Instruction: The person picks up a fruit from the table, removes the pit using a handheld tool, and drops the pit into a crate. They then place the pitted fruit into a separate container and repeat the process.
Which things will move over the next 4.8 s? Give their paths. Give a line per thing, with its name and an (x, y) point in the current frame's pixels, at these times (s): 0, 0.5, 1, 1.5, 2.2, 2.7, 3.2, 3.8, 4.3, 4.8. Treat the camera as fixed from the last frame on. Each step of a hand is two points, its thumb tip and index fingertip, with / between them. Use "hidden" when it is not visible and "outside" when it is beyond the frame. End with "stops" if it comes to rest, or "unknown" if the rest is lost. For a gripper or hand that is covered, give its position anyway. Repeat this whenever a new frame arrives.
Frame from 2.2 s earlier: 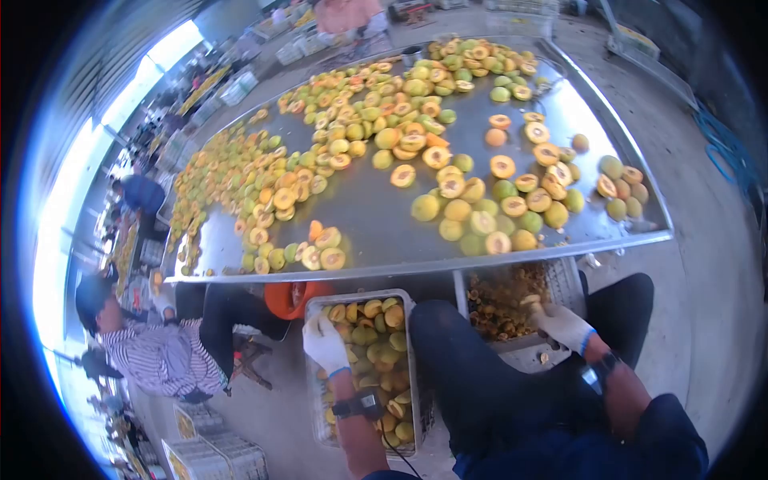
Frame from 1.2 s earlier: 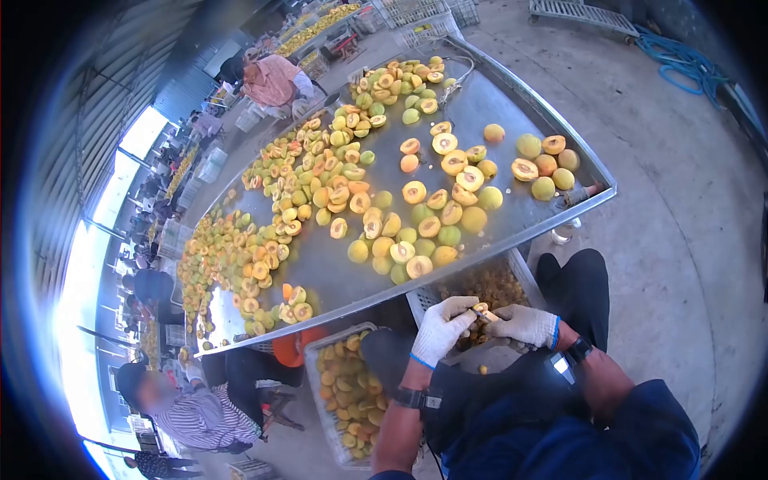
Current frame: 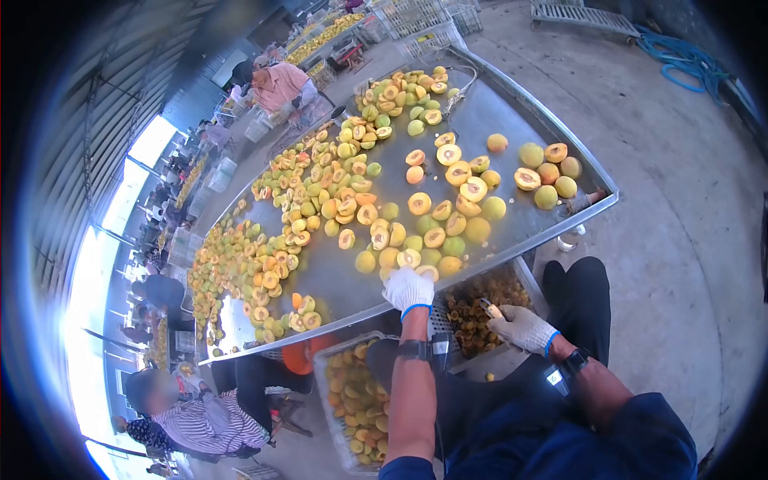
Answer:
metal pitting tool: (491, 310) (487, 314) (458, 327) (457, 330) (460, 335) (460, 347) (461, 353) (468, 339) (480, 307) (477, 319)
yellow peach half: (426, 274) (418, 293) (438, 326) (443, 325) (447, 327) (452, 337) (459, 341) (446, 328) (332, 376) (318, 361)
left hand: (429, 272)/(410, 274) (408, 286)/(413, 283) (412, 316)/(432, 306) (414, 316)/(438, 309) (419, 313)/(444, 311) (437, 309)/(463, 333) (456, 313)/(474, 341) (412, 309)/(440, 313) (343, 368)/(330, 367) (323, 360)/(309, 360)
right hand: (490, 323)/(493, 329) (487, 330)/(490, 331) (462, 341)/(476, 336) (457, 338)/(463, 332) (458, 346)/(461, 348) (459, 352)/(465, 374) (463, 355)/(481, 373) (476, 336)/(482, 359) (482, 311)/(486, 331) (477, 323)/(483, 339)

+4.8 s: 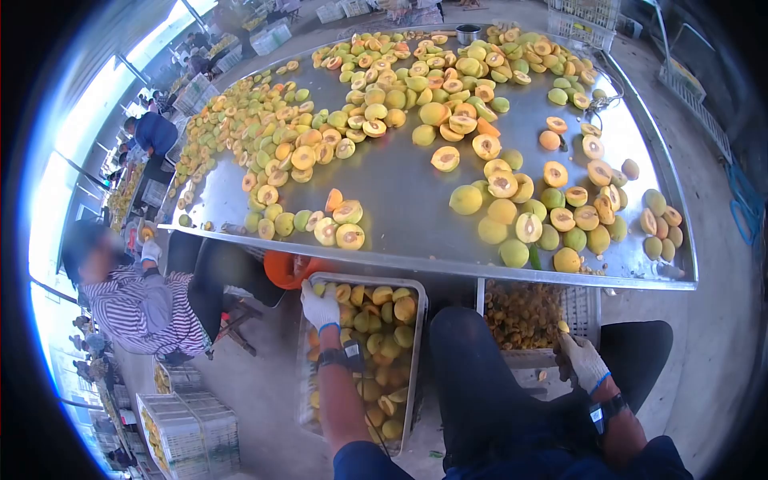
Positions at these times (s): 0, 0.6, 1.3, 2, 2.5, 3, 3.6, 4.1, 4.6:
metal pitting tool: (564, 330) (564, 316) (590, 354) (590, 343) (609, 348) (621, 334) (603, 340) (605, 357) (605, 333)
orange-yellow peach half: (566, 260) (566, 260) (566, 260) (566, 260) (578, 246) (615, 316) (605, 328) (611, 346) (558, 311)
left hand: (327, 289)/(308, 281) (312, 288)/(309, 285) (584, 349)/(587, 336) (582, 259)/(564, 250) (587, 252)/(579, 239) (606, 320)/(615, 287) (596, 300)/(607, 303) (609, 303)/(614, 339) (532, 294)/(561, 286)
right hand: (565, 335)/(559, 353) (566, 322)/(555, 341) (595, 359)/(582, 383) (593, 355)/(579, 372) (610, 359)/(593, 375) (623, 350)/(610, 341) (604, 355)/(598, 349) (602, 365)/(592, 384) (605, 341)/(598, 367)

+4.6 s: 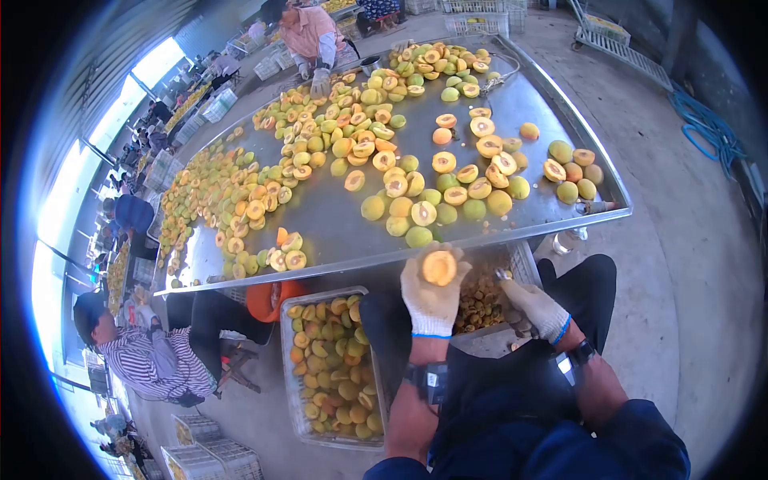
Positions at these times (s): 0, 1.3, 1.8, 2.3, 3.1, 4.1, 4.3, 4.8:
metal pitting tool: (503, 277) (483, 293) (501, 284) (523, 282) (478, 291) (475, 292) (475, 296) (496, 278)
green-skinned peach half: (419, 238) (419, 238) (419, 238) (432, 254) (457, 288) (462, 285) (465, 289) (460, 276)
left hand: (408, 259)/(435, 247) (302, 327)/(300, 324) (415, 233)/(398, 234) (430, 226)/(411, 216) (428, 278)/(456, 266) (433, 270)/(460, 268) (437, 271)/(464, 272) (434, 274)/(454, 254)
right hand: (505, 284)/(510, 311) (479, 294)/(483, 309) (497, 285)/(498, 304) (518, 285)/(514, 303) (478, 305)/(488, 299) (472, 305)/(479, 288) (472, 306)/(481, 290) (495, 289)/(495, 288)

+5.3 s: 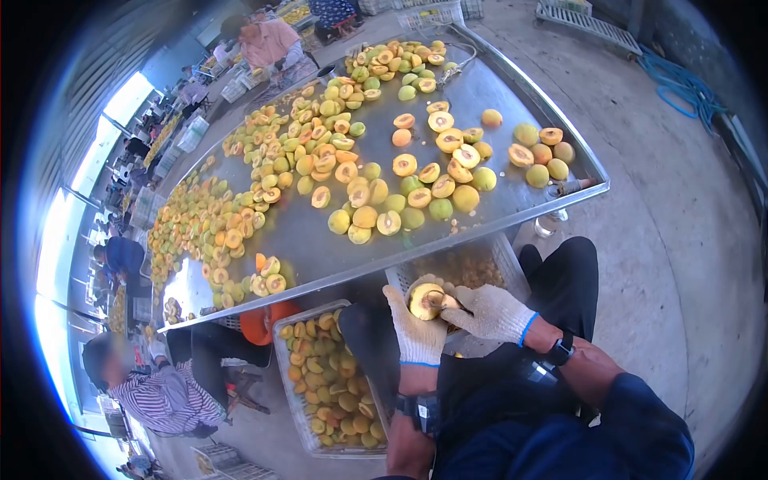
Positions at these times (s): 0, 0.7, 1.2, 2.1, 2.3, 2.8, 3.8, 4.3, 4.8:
metal pitting tool: (445, 301) (431, 304) (425, 313) (436, 313) (436, 314) (436, 323) (451, 322) (456, 320) (455, 299)
green-skinned peach half: (426, 301) (416, 300) (413, 306) (425, 304) (425, 302) (427, 306) (442, 305) (440, 298) (436, 291)
left hand: (387, 288)/(423, 274) (381, 297)/(410, 279) (376, 304)/(408, 289) (387, 292)/(420, 284) (385, 288)/(422, 282) (385, 289)/(433, 289) (403, 287)/(447, 290) (411, 273)/(457, 288) (406, 278)/(429, 266)
right hand: (445, 312)/(462, 304) (430, 316)/(436, 301) (423, 322)/(432, 307) (433, 322)/(442, 304) (435, 326)/(441, 318) (434, 331)/(439, 349) (447, 330)/(460, 347) (460, 316)/(474, 342) (452, 306)/(458, 311)

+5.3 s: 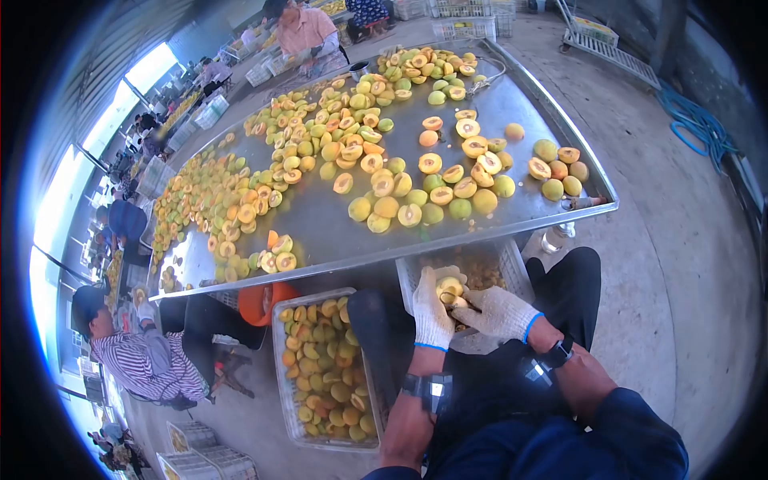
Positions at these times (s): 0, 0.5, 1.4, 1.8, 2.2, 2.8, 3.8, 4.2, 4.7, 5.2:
metal pitting tool: (456, 301) (480, 285) (482, 279) (465, 281) (472, 288) (477, 284) (468, 279) (455, 281) (465, 286) (470, 289)
green-skinned peach half: (449, 289) (427, 276) hidden hidden hidden hidden hidden hidden hidden hidden
orange-yellow peach half: (385, 208) (385, 208) (385, 208) (385, 208) (385, 208) (385, 208) (409, 253) (430, 274) (453, 279) (461, 279)
left hand: (424, 268)/(452, 271) (399, 264)/(419, 261) (270, 339)/(264, 339) (294, 333)/(287, 326) (302, 345)/(291, 335) (284, 308)/(276, 304) (384, 242)/(403, 230) (403, 267)/(425, 253) (426, 261)/(448, 251) (436, 259)/(457, 255)
right hand: (456, 309)/(463, 304) (479, 298)/(491, 294) (476, 286)/(481, 294) (460, 289)/(467, 295) (466, 296)/(471, 299) (470, 294)/(471, 295) (466, 294)/(468, 298) (452, 296)/(459, 291) (463, 297)/(470, 287) (468, 299)/(465, 301)

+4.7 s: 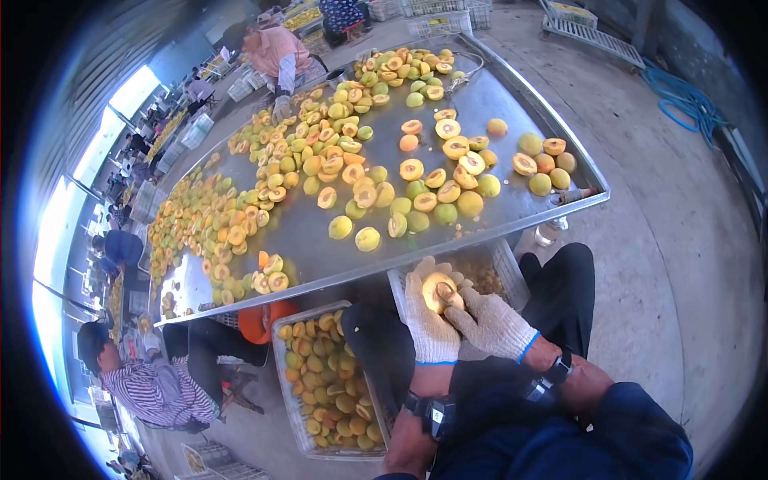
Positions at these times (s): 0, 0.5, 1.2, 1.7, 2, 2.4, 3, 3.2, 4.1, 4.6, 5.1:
metal pitting tool: (451, 298) (456, 300) (464, 310) (460, 319) (474, 274) (491, 266) (472, 281) (469, 281) (465, 274) (475, 305) (480, 299)
orange-yellow peach half: (439, 292) (447, 291) (467, 296) (462, 299) (439, 277) (299, 324) hidden hidden hidden hidden hidden
left hand: (409, 276)/(432, 263) (419, 273)/(441, 267) (463, 271)/(478, 293) (439, 262)/(467, 293) (410, 262)/(435, 255) (285, 318)/(287, 308) (311, 333)/(300, 326) (309, 337)/(300, 329) (299, 314)/(297, 313) (467, 297)/(472, 284) (471, 296)/(471, 274)
right hand: (450, 310)/(458, 297) (454, 312)/(453, 312) (464, 311)/(484, 334) (468, 321)/(485, 340) (480, 279)/(479, 308) (493, 270)/(492, 295) (474, 284)/(475, 305) (469, 285)/(471, 305) (466, 279)/(466, 300) (484, 303)/(475, 329) (489, 303)/(487, 331)

